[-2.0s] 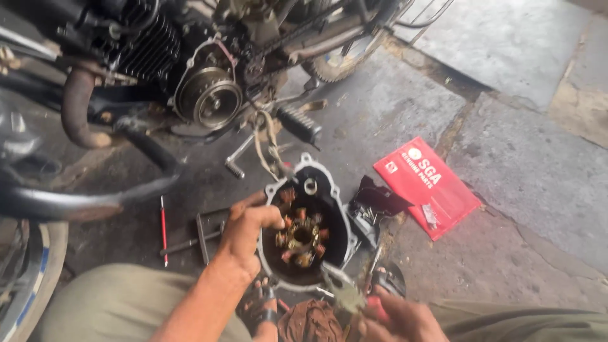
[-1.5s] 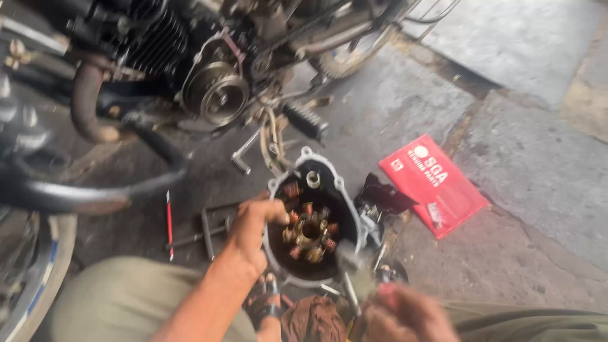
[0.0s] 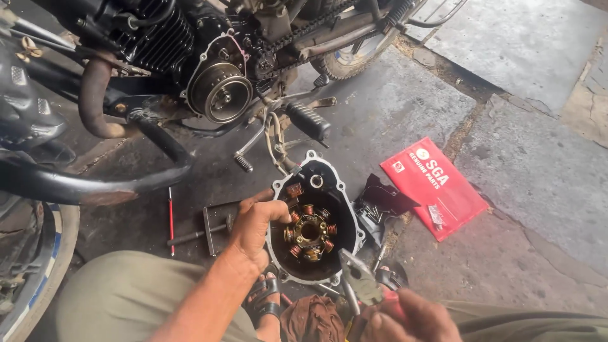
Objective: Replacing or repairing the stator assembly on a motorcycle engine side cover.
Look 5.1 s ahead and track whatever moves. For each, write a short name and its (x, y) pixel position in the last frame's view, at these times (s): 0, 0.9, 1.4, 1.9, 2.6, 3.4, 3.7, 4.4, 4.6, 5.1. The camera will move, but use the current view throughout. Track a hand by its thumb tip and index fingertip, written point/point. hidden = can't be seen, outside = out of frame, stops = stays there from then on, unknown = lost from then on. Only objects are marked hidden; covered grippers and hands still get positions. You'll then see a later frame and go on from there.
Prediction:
engine side cover with stator: (313, 223) (309, 215) (304, 217) (308, 210) (306, 210) (310, 202) (311, 207) (311, 191) (310, 186) (315, 195)
red-handled pliers: (372, 290) (387, 279) (361, 284) (366, 284) (368, 283) (356, 275) (372, 293) (342, 283) (373, 274) (347, 277)
left hand: (281, 217)/(285, 197) (278, 216)/(290, 191) (275, 214)/(284, 191) (275, 216)/(284, 196) (273, 219)/(280, 201) (285, 211)/(281, 195) (284, 211)/(277, 194) (286, 202)/(285, 200) (282, 204)/(279, 201) (289, 214)/(278, 186)
right hand: (386, 311)/(392, 293) (381, 321)/(382, 281) (363, 305)/(368, 279) (371, 306)/(382, 280) (377, 303)/(366, 285) (361, 299)/(373, 280) (367, 294)/(356, 293) (369, 273)/(362, 269) (369, 287)/(372, 278) (354, 299)/(357, 282)

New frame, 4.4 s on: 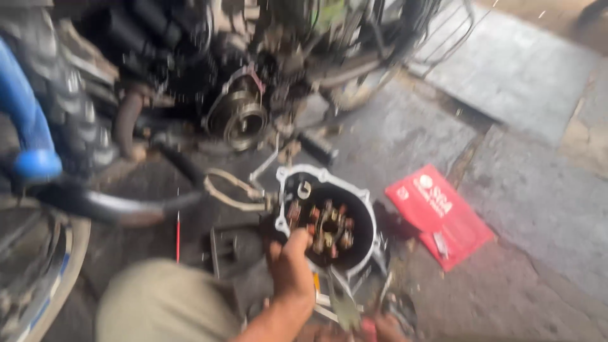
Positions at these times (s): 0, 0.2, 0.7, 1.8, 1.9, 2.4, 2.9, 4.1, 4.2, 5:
engine side cover with stator: (329, 221) (327, 216) (334, 225) (329, 223) (331, 210) (327, 223) (326, 219) (317, 231) (314, 233) (325, 240)
red-handled pliers: (353, 315) (385, 307) (360, 308) (383, 320) (364, 296) (362, 304) (360, 315) (342, 330) stops
left hand: (305, 231)/(304, 229) (302, 233)/(298, 230) (310, 243)/(300, 216) (302, 234)/(295, 218) (304, 230)/(303, 221) (301, 238)/(296, 216) (297, 236)/(287, 208) (292, 235)/(285, 209) (292, 235)/(285, 210) (310, 244)/(301, 221)
right hand: (381, 306)/(373, 302) (381, 319)/(384, 311) (366, 331)/(370, 314) (378, 330)/(374, 318) (370, 331)/(372, 316) (376, 320)/(379, 307) (371, 334)/(359, 317) (362, 305)/(360, 288) (354, 300)/(353, 281) (323, 316)/(322, 300)

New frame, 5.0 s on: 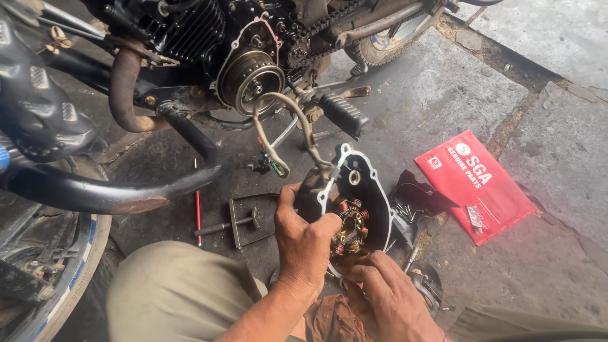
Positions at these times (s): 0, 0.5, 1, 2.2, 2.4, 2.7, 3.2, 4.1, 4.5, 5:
engine side cover with stator: (351, 211) (352, 216) (301, 205) (358, 89) (359, 89) (358, 83) (354, 80) (349, 85) (357, 98) (357, 104)
yellow utility knife: (338, 251) (338, 251) (338, 251) (387, 193) (361, 196) (332, 176) (328, 164) (333, 134) (361, 142) (362, 134)
left hand: (334, 216)/(323, 189) (328, 215)/(319, 191) (285, 201)/(268, 173) (345, 66)/(334, 46) (352, 69)/(342, 42) (352, 69)/(352, 36) (340, 64)/(339, 36) (341, 64)/(328, 41) (334, 71)/(326, 53) (333, 73)/(324, 51)
right hand: (348, 290)/(347, 275) (370, 313)/(375, 309) (342, 247)/(351, 245) (397, 210)/(388, 189) (373, 210)/(369, 190) (338, 200)/(348, 192) (335, 192)/(344, 194) (349, 181)/(347, 160) (341, 167)/(338, 142) (342, 146)/(343, 123)

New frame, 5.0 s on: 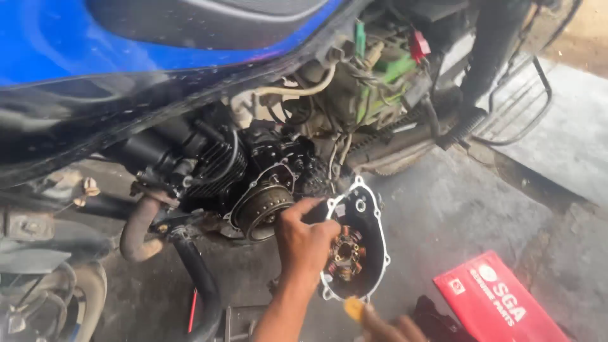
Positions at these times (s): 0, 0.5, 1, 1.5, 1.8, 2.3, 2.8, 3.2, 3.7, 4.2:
engine side cover with stator: (354, 241) (347, 229) (342, 215) (342, 215) (342, 222) (344, 224) (344, 220) (348, 223) (345, 230) (349, 227)
yellow utility knife: (355, 310) (348, 299) (330, 272) (378, 268) (374, 279) (353, 280) (354, 276) (381, 288) (359, 290) (359, 286)
left hand: (330, 210)/(323, 183) (324, 201)/(321, 182) (325, 198)/(319, 176) (325, 198)/(323, 178) (334, 201)/(327, 180) (332, 201)/(331, 179) (330, 201)/(332, 181) (335, 206)/(328, 181) (330, 223)/(319, 190) (332, 223)/(322, 189)
right hand: (339, 278)/(340, 256) (352, 302)/(352, 282) (342, 293)/(340, 267) (373, 290)/(375, 264) (382, 296)/(382, 265) (364, 292)/(361, 272) (370, 291)/(367, 271) (385, 309)/(394, 285) (363, 311)/(365, 289) (365, 307)/(366, 287)

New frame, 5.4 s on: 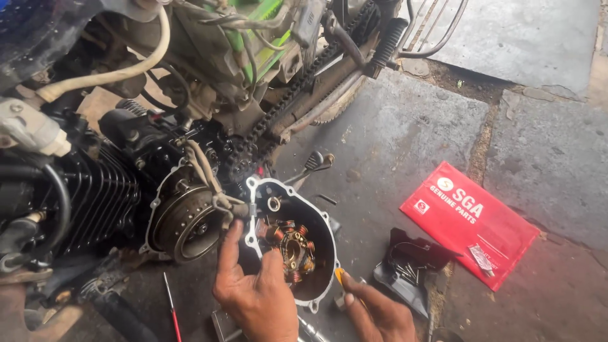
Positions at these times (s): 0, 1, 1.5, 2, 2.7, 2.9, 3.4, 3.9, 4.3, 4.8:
engine side cover with stator: (293, 243) (287, 241) (287, 245) (295, 255) (279, 227) (278, 244) (285, 242) (282, 236) (284, 231) (288, 243)
yellow utility knife: (340, 276) (342, 277) (344, 277) (346, 283) (346, 278) (347, 277) (337, 280) (335, 271) (335, 261) (342, 277)
left hand: (270, 251)/(243, 218) (267, 247)/(243, 215) (268, 254)/(245, 221) (268, 257)/(245, 224) (257, 235)/(233, 203) (255, 252)/(233, 218) (259, 246)/(237, 215) (260, 251)/(234, 219) (262, 250)/(236, 221) (264, 245)/(239, 219)
right hand: (348, 297)/(346, 277) (332, 306)/(333, 288) (357, 300)/(353, 280) (352, 281)/(347, 263) (328, 298)/(328, 285) (355, 303)/(352, 284) (344, 299)/(339, 279) (345, 297)/(342, 281) (344, 292)/(342, 273) (348, 289)/(346, 274)

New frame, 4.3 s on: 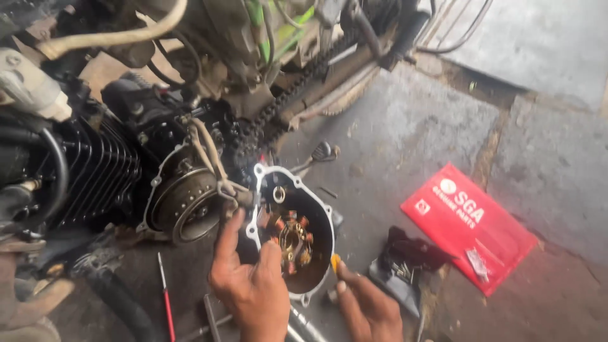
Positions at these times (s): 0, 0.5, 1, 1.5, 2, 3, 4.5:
engine side cover with stator: (292, 234) (295, 246) (292, 239) (281, 247) (278, 239) (282, 234) (283, 239)
yellow utility knife: (336, 265) (342, 281) (337, 278) (338, 295) (321, 295) (329, 281) (320, 295)
left hand: (269, 250)/(245, 219) (271, 246)/(248, 217) (267, 249)/(246, 216) (256, 252)/(239, 221) (257, 249)/(235, 214) (257, 249)/(235, 212) (252, 250)/(230, 216)
right hand: (344, 297)/(343, 278) (347, 294)/(346, 279) (344, 301)/(343, 283) (345, 307)/(342, 277) (343, 306)/(322, 276) (343, 287)/(327, 267) (345, 305)/(326, 286)

